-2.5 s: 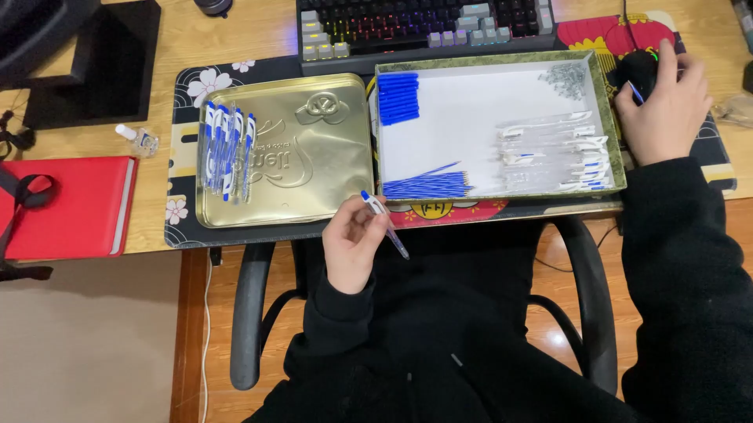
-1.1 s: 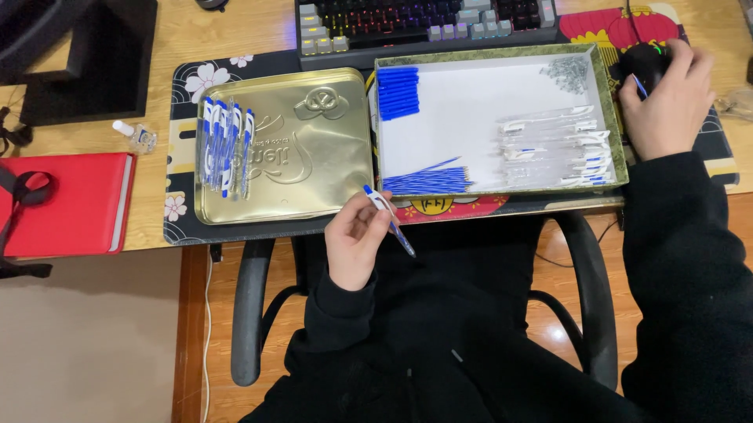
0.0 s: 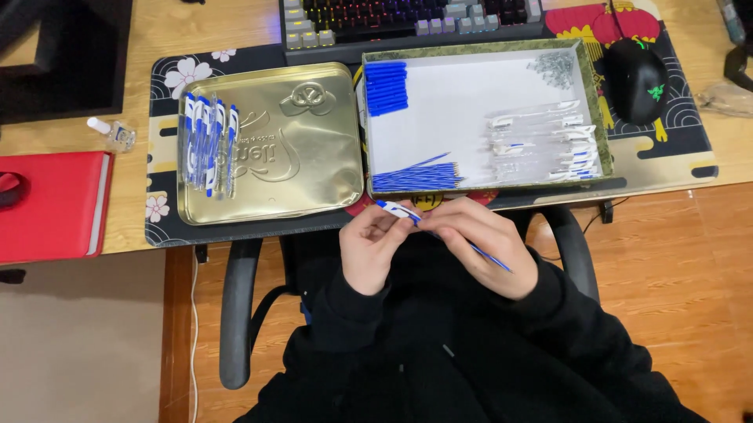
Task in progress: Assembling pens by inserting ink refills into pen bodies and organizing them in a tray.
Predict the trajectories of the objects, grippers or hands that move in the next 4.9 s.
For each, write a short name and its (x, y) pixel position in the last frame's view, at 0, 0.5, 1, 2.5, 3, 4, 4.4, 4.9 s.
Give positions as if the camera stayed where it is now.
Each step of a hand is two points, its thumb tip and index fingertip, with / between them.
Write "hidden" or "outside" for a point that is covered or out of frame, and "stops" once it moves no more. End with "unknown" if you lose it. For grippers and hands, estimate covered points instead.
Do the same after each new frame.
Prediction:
thin blue ink refill: (482, 253) (485, 224) (485, 214) (383, 48) (416, 71) (500, 138) (544, 91) (611, 38)
clear pen with white clip: (408, 216) (418, 233) (418, 229) (436, 225) (427, 219) (449, 159) (513, 88) (589, 37)
blue pen plunger: (381, 204) (407, 236) (407, 220) (379, 63) (389, 66) stops
thin blue ink refill: hidden hidden hidden hidden hidden (419, 208) (429, 172) (418, 167)
left hand: (411, 219)/(407, 203) (435, 235)/(421, 217) (428, 229)/(417, 213) (436, 235)/(440, 222) (427, 227)/(433, 206) (415, 217)/(419, 212) (407, 214)/(410, 208) (383, 191)/(382, 181)
right hand: (441, 226)/(420, 227) (451, 227)/(440, 231) (473, 210)/(449, 226) (389, 64)/(398, 70) (413, 80)/(430, 92) (450, 166)/(446, 153) (508, 100)/(490, 110) (557, 57)/(555, 54)

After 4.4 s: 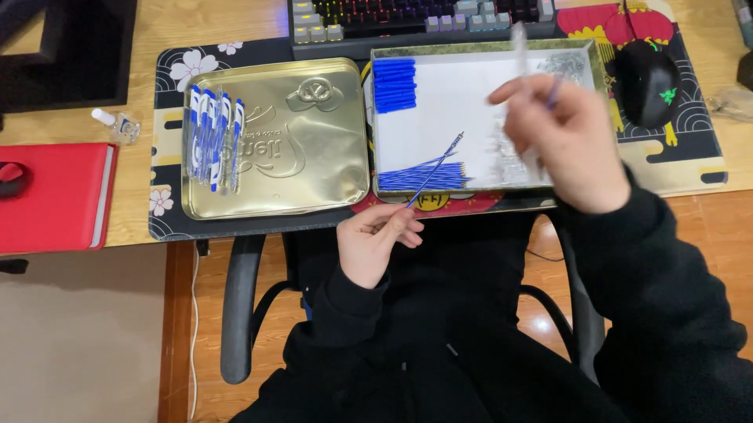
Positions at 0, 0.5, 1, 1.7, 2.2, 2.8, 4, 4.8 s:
thin blue ink refill: (553, 92) (622, 38) (611, 42) (562, 102) (553, 94) (436, 160) (436, 160) (463, 197)
clear pen with white clip: (522, 88) (602, 38) (601, 38) (558, 113) (548, 111) stops
clear pen with white clip: (207, 139) (207, 139) (207, 139) (207, 139) (207, 139) (214, 139) (216, 147) (460, 192)
left hand: (410, 213)/(414, 207) (387, 190)/(385, 179) (383, 181)/(386, 171) (377, 183)/(382, 175) (277, 172)/(279, 166) (240, 171)/(232, 165) (220, 175)/(217, 172) (428, 224)/(435, 204)
right hand: (517, 100)/(498, 109) (567, 57)/(565, 54) (586, 58)/(606, 76) (556, 126)/(556, 121) (548, 106)/(554, 102) (445, 167)/(443, 160) (437, 168)/(434, 161) (467, 177)/(460, 161)

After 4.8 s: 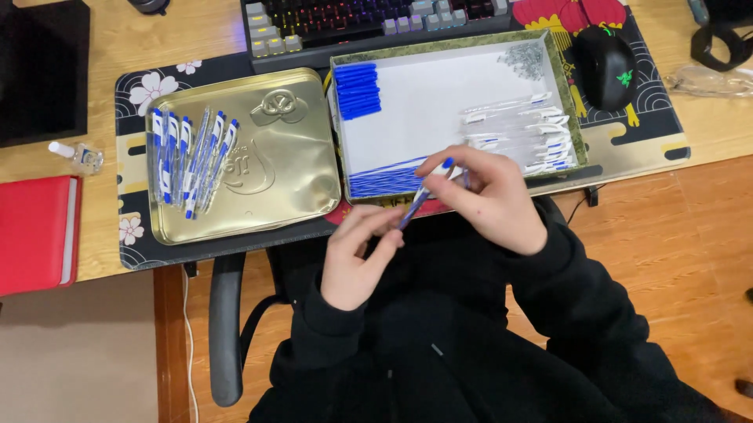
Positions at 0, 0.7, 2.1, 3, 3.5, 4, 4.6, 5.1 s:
thin blue ink refill: (429, 198) (465, 248) (425, 214) (415, 76) (361, 40) (376, 15) (376, 35) (377, 47)
clear pen with white clip: (426, 194) (386, 229) (401, 228) (410, 235) (402, 226) (405, 226) stops
blue pen plunger: (448, 163) (373, 212) (404, 224) (388, 87) (354, 57) (355, 66) stops
left hand: (397, 229)/(402, 209) (387, 225)/(385, 213) (415, 231)/(396, 216) (419, 237)/(421, 222) (411, 237)/(415, 220) (414, 240)/(416, 222) stops
right hand: (428, 179)/(419, 164) (428, 242)/(409, 233) (416, 214)/(397, 202) (408, 90)/(410, 87) (358, 48)/(367, 48) (380, 27)/(384, 39) (381, 47)/(381, 57) (387, 59)/(385, 74)

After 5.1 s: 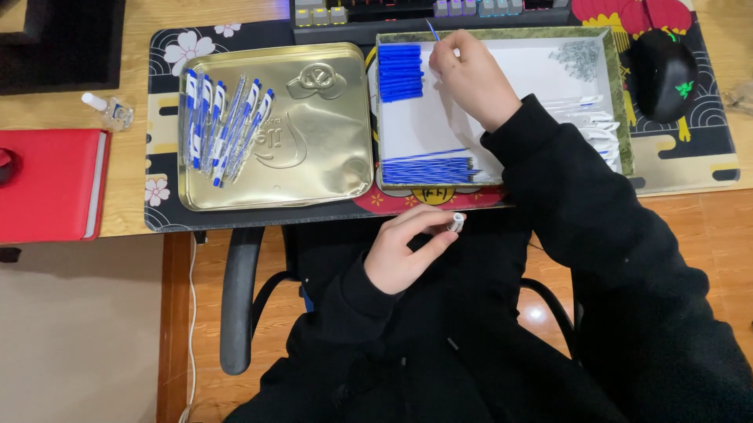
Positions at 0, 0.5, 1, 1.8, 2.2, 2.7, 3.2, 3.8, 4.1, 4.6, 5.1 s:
thin blue ink refill: (433, 31) (429, 48) (393, 75) (520, 174) (578, 86) (542, 113) (674, 33) (622, 33) (641, 31) (595, 65) (602, 64)
clear pen with white clip: (456, 222) (457, 224) (455, 224) (459, 185) (539, 83) (515, 111) (650, 43) (617, 37) (637, 43) (571, 77) (572, 86)
thin blue ink refill: hidden hidden hidden hidden (448, 183) (449, 167) (443, 157) stops
left hand: (453, 235)/(456, 218) (453, 236)/(457, 221) (451, 237)/(458, 219) (398, 198)/(399, 184) (428, 211)/(431, 204) (421, 207)/(428, 200) (394, 188)/(392, 172) (389, 179)/(393, 165) (391, 182)/(397, 166) (376, 187)/(383, 170) (377, 187)/(382, 171)
right hand: (441, 44)/(435, 60) (436, 62)/(432, 73) (405, 85)/(406, 99) (484, 199)/(469, 178) (526, 95)/(522, 84) (484, 128)/(484, 137) (606, 37)/(604, 46) (604, 50)/(626, 70) (630, 44)/(627, 54) (580, 79)/(585, 74) (587, 84)/(589, 83)

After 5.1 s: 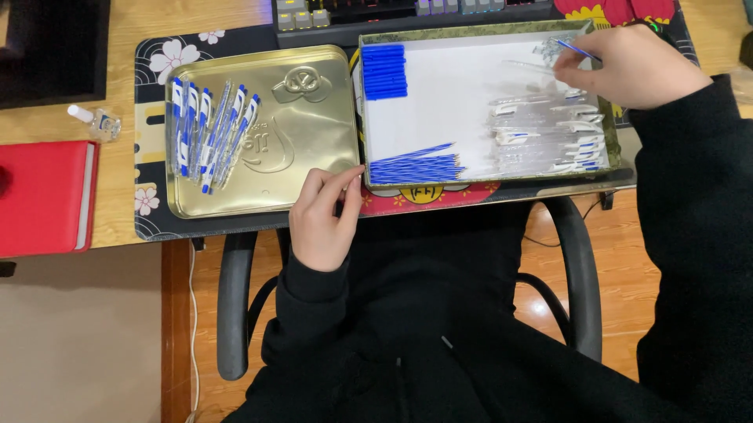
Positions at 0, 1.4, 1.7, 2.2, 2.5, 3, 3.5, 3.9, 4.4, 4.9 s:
thin blue ink refill: (576, 49) (604, 105) (525, 201) (505, 208) (478, 242) (486, 239) (502, 210) (489, 225) (453, 59) (390, 6)
clear pen with white clip: (546, 73) (543, 97) stops
clear pen with white clip: (240, 140) (267, 130) (451, 196) (427, 211) (411, 209) (411, 215) (430, 231) (438, 225) (446, 222) (440, 220)
blue pen plunger: hidden (290, 89) (483, 182) (433, 202) (387, 193) (391, 213) (423, 227) (450, 217) (416, 71) (377, 42)
left hand: (355, 182)/(359, 165) (249, 163)/(234, 126) (418, 217)/(429, 193) (428, 221)/(423, 199) (409, 207)/(409, 188) (425, 218)/(413, 201) (445, 234)/(429, 215) (446, 228)/(439, 208) (446, 231)/(449, 216) (437, 231)/(441, 217)
right hand: (562, 70)/(565, 70) (576, 109)/(580, 128) (464, 196)/(457, 177) (494, 199)/(464, 195) (449, 228)/(430, 216) (446, 222)/(427, 216) (473, 208)/(442, 232) (440, 221)/(430, 210) (427, 75)/(426, 58) (387, 34)/(395, 36)

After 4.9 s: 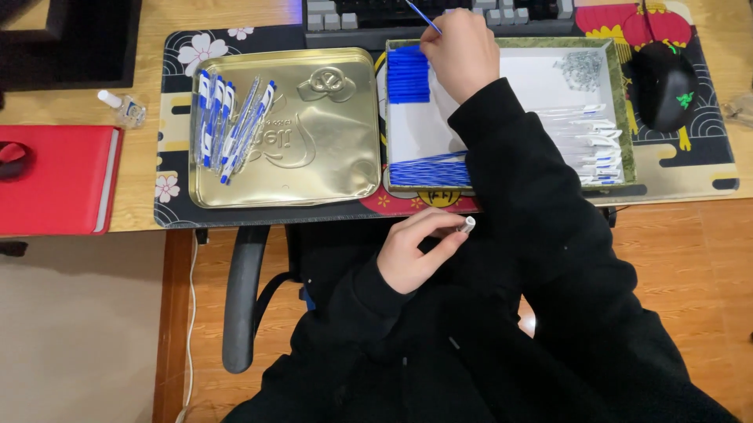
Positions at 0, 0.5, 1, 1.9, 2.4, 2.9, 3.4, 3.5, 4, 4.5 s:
thin blue ink refill: (424, 16) (452, 20) (447, 34) (536, 170) (588, 123) (690, 52) (625, 50) (624, 51) (658, 46) (582, 131)
clear pen with white clip: (467, 224) (472, 226) (471, 226) (484, 182) (542, 128) (647, 57) (616, 53) (615, 53) (636, 63) (575, 121)
thin blue ink refill: hidden hidden hidden hidden (462, 175) (453, 174) (451, 163) (450, 163) (446, 149) (448, 148)
left hand: (462, 236)/(466, 223) (466, 238)/(470, 222) (466, 234)/(469, 222) (444, 217)/(441, 203) (432, 211)/(434, 202) (412, 193)/(410, 182) (406, 183)/(408, 169) (403, 184)/(407, 169) (405, 180)/(409, 168) (452, 163)/(436, 145)
right hand: (419, 43)/(426, 45) (461, 41)/(457, 57) (453, 48)/(448, 48) (479, 193)/(472, 176) (536, 131)/(510, 133) (609, 59)/(611, 64) (606, 71)/(640, 92) (607, 74)/(636, 91) (627, 53)/(631, 92) (585, 156)/(585, 151)

